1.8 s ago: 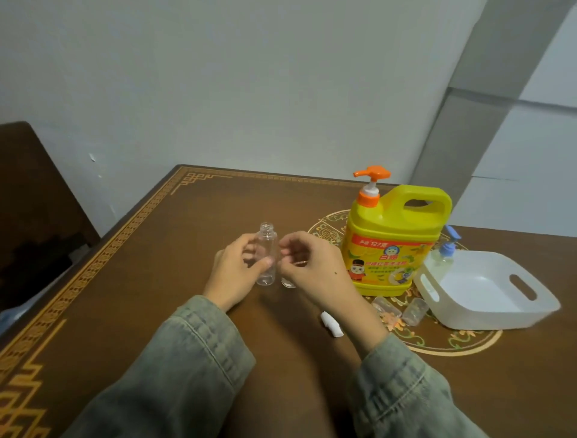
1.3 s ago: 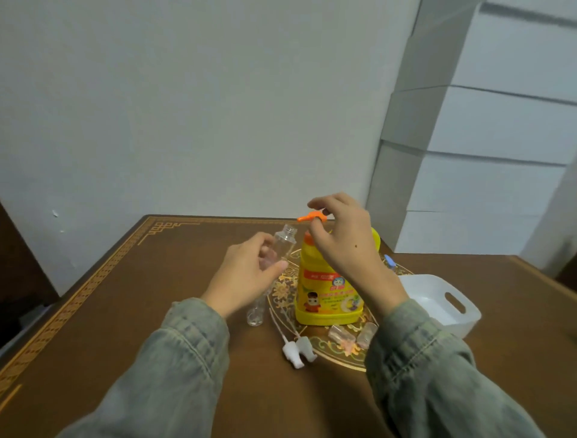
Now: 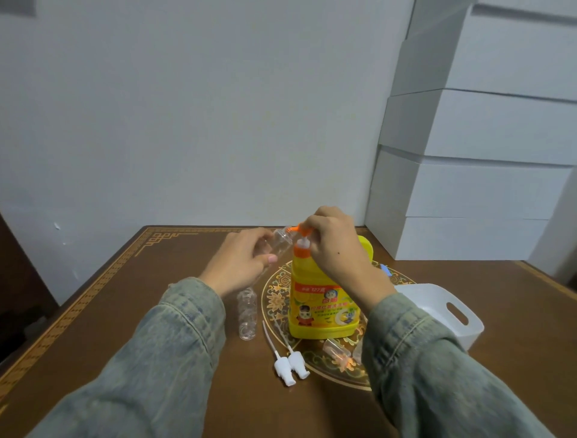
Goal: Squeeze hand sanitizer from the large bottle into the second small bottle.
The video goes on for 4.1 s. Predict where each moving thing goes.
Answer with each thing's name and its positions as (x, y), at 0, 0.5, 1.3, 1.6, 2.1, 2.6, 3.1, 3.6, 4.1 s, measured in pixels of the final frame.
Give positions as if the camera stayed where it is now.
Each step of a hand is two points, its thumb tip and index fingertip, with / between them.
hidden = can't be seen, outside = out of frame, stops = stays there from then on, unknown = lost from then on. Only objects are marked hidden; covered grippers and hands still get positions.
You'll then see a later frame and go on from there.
small clear plastic bottle: (273, 248) (274, 250) (273, 266) (273, 256) stops
left hand: (277, 255)/(274, 233) (275, 257)/(274, 233) (276, 268)/(273, 243) (276, 261)/(274, 238) stops
right hand: (306, 241)/(304, 236) (309, 239)/(302, 236) (310, 252)/(301, 248) (306, 244)/(303, 237) (306, 248)/(302, 239) (307, 243)/(301, 238) (305, 246)/(299, 239) (310, 244)/(299, 236) (311, 247)/(300, 234)

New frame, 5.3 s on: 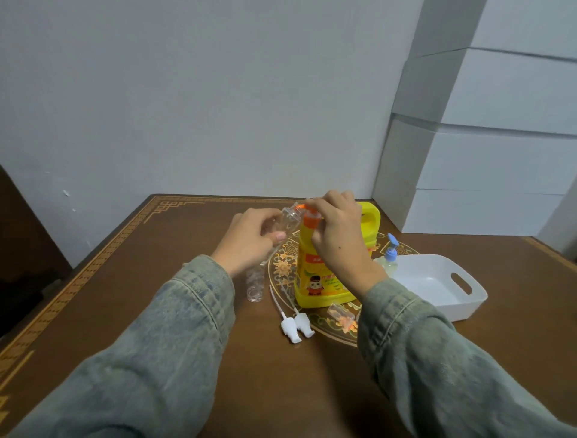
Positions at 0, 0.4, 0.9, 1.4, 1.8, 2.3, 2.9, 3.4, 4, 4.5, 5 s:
right hand: (322, 220)/(307, 205) (317, 212)/(307, 201) (319, 213)/(309, 200) (314, 214)/(307, 203) (311, 209)/(308, 201) (312, 209)/(308, 199) (314, 214)/(308, 203) (317, 214)/(308, 201) stops

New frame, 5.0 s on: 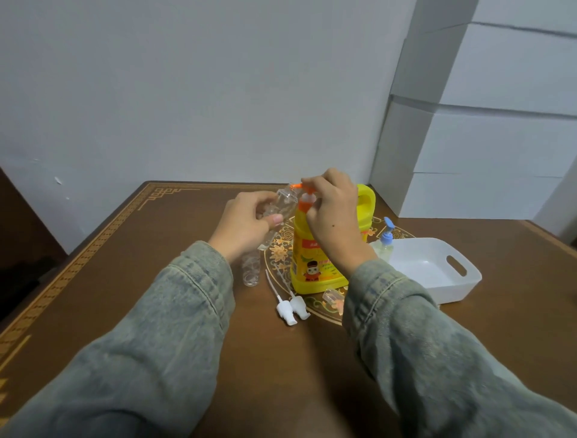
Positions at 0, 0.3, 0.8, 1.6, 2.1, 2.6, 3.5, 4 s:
small clear plastic bottle: (278, 211) (278, 209) (277, 208) (278, 224) (277, 223) (278, 223) (278, 212) (283, 217)
left hand: (280, 218)/(276, 195) (280, 213)/(275, 190) (280, 214)/(275, 190) (282, 225)/(276, 202) (281, 224)/(275, 201) (281, 224)/(277, 204) (282, 214)/(281, 195) (286, 218)/(288, 201)
right hand: (315, 198)/(305, 185) (314, 197)/(303, 182) (311, 198)/(303, 183) (314, 212)/(304, 197) (313, 203)/(301, 195) (315, 208)/(303, 194) (314, 198)/(302, 183) (315, 203)/(301, 179)

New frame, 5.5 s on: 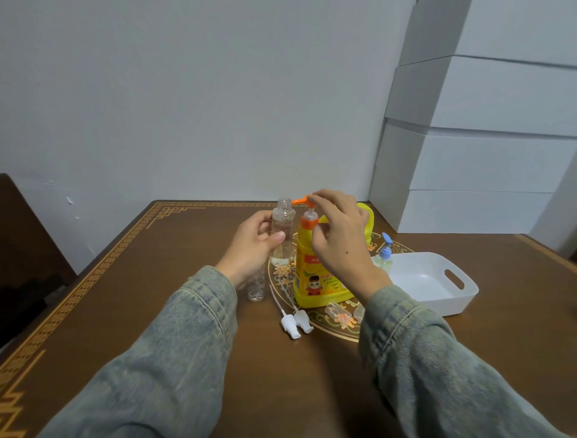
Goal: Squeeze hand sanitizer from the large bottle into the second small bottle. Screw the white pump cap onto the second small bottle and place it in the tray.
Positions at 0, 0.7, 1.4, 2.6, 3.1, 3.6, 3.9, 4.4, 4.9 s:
small clear plastic bottle: (282, 231) (258, 292) (247, 305) (269, 308) (280, 311) (290, 315) (291, 312) (288, 315) (291, 317)
white pump cap with tube: (289, 325) (289, 325) (284, 321) (355, 250) (320, 260) (303, 274) stops
left hand: (283, 235)/(286, 215) (259, 295)/(261, 274) (247, 313)/(248, 290) (268, 316)/(275, 288) (279, 318)/(287, 288) (290, 319)/(297, 290) (290, 318)/(294, 287) (288, 320)/(291, 292) (292, 322)/(295, 293)
right hand: (321, 223)/(308, 198) (294, 315)/(289, 303) (283, 326)/(291, 321) (348, 257)/(358, 244) (316, 268)/(319, 245) (302, 279)/(297, 247) (293, 277)/(308, 238) (295, 282)/(298, 252) (299, 282)/(305, 247)

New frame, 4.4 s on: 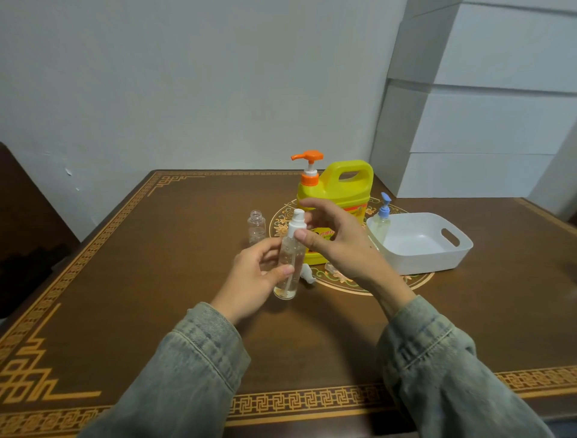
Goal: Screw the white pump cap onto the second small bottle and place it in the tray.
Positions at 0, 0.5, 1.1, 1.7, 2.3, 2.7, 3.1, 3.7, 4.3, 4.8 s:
small clear plastic bottle: (289, 265) (292, 266) (292, 270) (293, 269) (294, 271) (295, 273) (294, 274) stops
white pump cap with tube: (297, 223) (301, 224) (299, 230) (304, 229) (306, 230) (305, 232) (304, 234) stops
left hand: (290, 269)/(292, 244) (293, 271)/(296, 244) (293, 274)/(295, 247) (295, 272)/(296, 245) (295, 274)/(299, 248) (297, 275)/(302, 249) (297, 275)/(300, 250) (295, 277)/(300, 252) stops
right hand: (296, 231)/(298, 204) (299, 231)/(305, 199) (301, 236)/(305, 212) (298, 238)/(307, 199) (299, 238)/(304, 224) (305, 235)/(303, 215) (309, 238)/(301, 226) (308, 242)/(305, 219) (302, 243)/(304, 222) (304, 246)/(306, 225)

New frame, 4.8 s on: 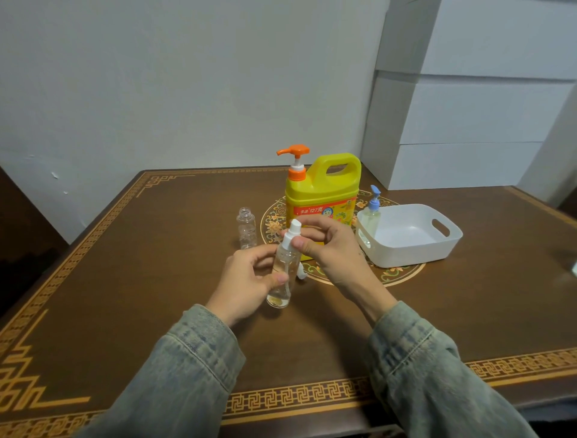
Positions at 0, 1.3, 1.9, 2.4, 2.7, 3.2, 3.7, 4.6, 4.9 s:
small clear plastic bottle: (283, 274) (306, 268) (288, 265) (279, 267) (283, 263) (289, 265) (304, 254) (397, 201) (390, 213)
white pump cap with tube: (291, 234) (307, 235) (295, 229) (289, 231) (289, 228) (291, 228) (309, 213) (403, 176) (396, 188)
clear plastic cover cap: hidden (357, 255) (323, 214) (307, 206) (293, 217) (292, 221) (310, 206) (405, 173) (396, 185)
left hand: (284, 277)/(291, 248) (307, 273)/(307, 248) (290, 268)/(289, 239) (281, 269)/(281, 239) (283, 266)/(285, 238) (291, 268)/(289, 241) (304, 258)/(303, 231) (356, 209)/(359, 194) (349, 215)/(354, 203)
right hand: (291, 242)/(292, 221) (328, 273)/(329, 259) (327, 215)/(325, 200) (308, 206)/(306, 189) (292, 219)/(290, 202) (292, 221)/(289, 205) (305, 213)/(309, 187) (401, 174)/(410, 165) (393, 184)/(399, 177)

